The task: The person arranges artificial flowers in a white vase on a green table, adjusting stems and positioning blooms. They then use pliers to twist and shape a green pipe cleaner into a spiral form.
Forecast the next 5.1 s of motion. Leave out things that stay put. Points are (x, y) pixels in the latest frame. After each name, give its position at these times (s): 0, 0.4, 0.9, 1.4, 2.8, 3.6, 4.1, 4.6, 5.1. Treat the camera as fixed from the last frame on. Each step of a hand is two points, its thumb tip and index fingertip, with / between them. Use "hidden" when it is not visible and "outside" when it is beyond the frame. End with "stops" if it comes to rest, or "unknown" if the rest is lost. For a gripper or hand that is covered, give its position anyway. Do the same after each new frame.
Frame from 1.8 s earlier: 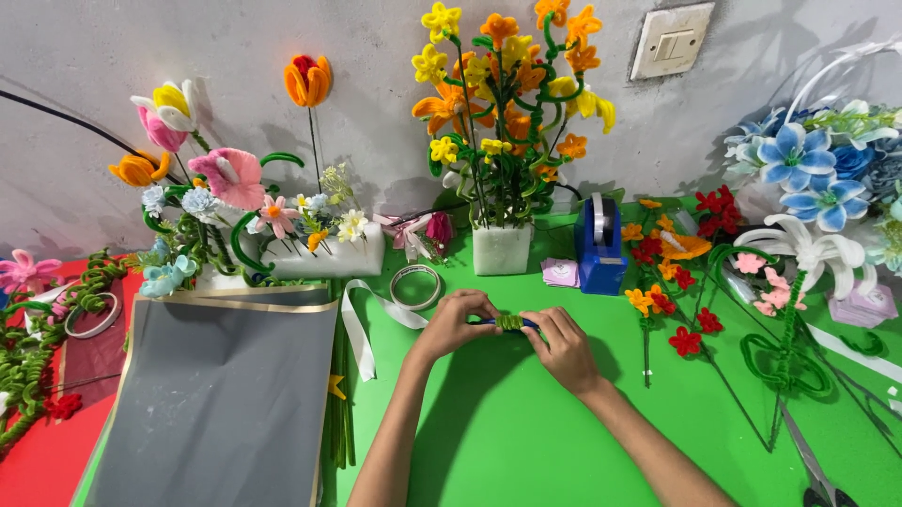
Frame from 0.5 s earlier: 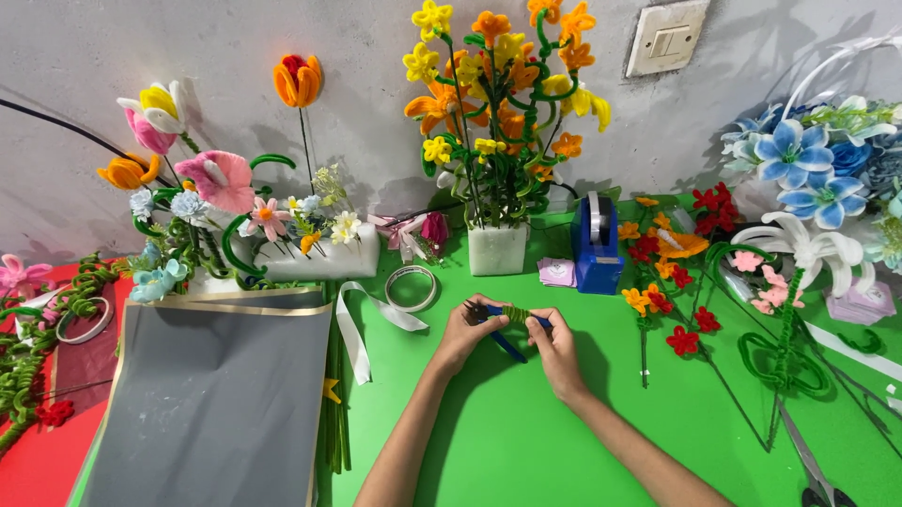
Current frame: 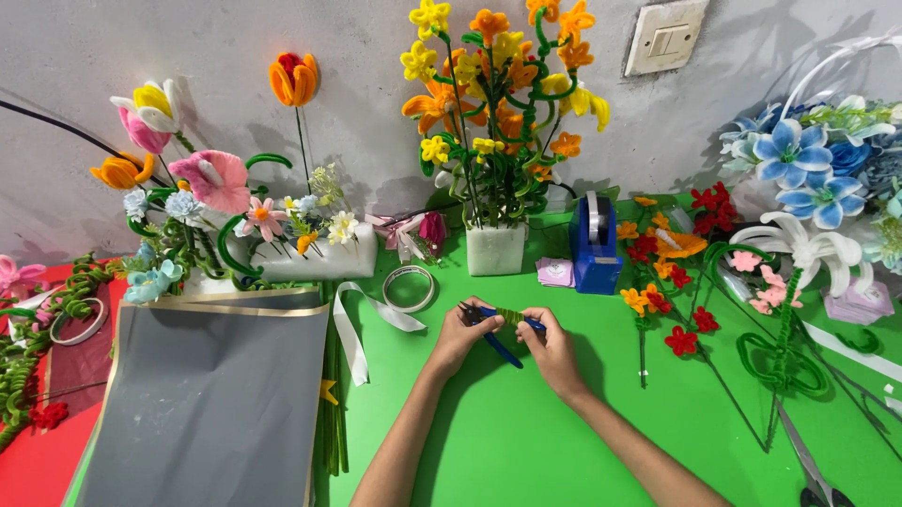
right hand: (521, 324)/(521, 315) (520, 327)/(524, 319) (517, 327)/(513, 318) (520, 329)/(519, 330) stops

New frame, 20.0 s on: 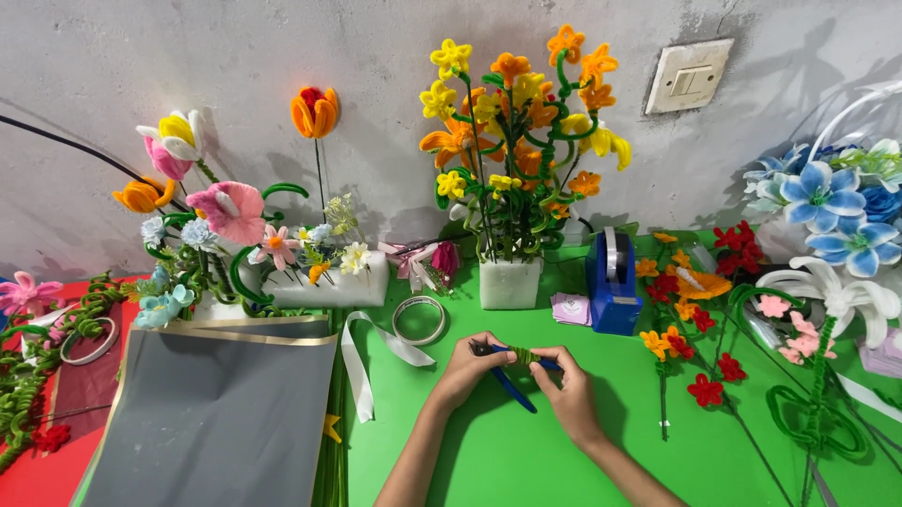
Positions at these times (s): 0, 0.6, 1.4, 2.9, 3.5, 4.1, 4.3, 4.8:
green pipe cleaner spiral: (523, 356) (523, 359) (526, 348) (524, 340) stops
left hand: (514, 357)/(507, 353) (516, 355)/(507, 357) (509, 347)/(501, 346) (501, 336)/(508, 326) (504, 335)/(509, 334) (504, 339)/(508, 332) (508, 346)/(509, 331) (508, 346)/(503, 334)
right hand: (531, 367)/(532, 356) (530, 371)/(534, 360) (559, 352)/(545, 339) (550, 349)/(542, 332) (549, 349)/(541, 330) (542, 348)/(539, 331) (541, 351)/(539, 331) (536, 352)/(537, 332)

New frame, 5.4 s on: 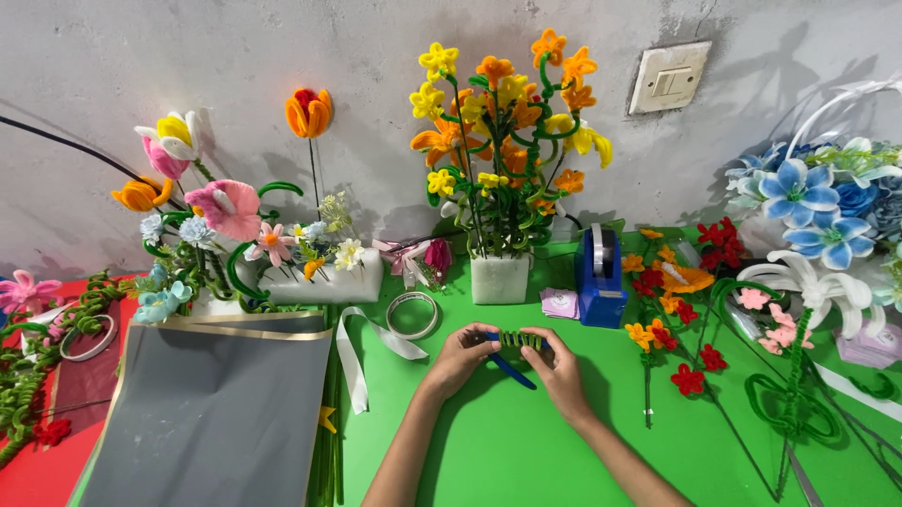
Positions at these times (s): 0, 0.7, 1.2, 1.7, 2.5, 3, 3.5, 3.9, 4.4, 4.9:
blue-handled pliers: (498, 348) (496, 340) (496, 340) (496, 339) (490, 333) (461, 324) (456, 323) (457, 321) (458, 323) (438, 349)
green pipe cleaner spiral: (520, 339) (520, 342) (521, 340) (522, 339) (532, 336) stops
left hand: (499, 345)/(498, 333) (498, 338)/(501, 326) (497, 337)/(499, 326) (496, 336)/(498, 324) (487, 328)/(490, 320) (456, 312)/(451, 314) (447, 319)/(444, 318) (453, 318)/(449, 312) (446, 337)/(447, 305) (447, 351)/(441, 333)
right hand: (521, 351)/(522, 333) (516, 355)/(520, 328) (515, 356)/(521, 328) (519, 353)/(522, 329) (533, 344)/(532, 329) (543, 338)/(544, 323) stops

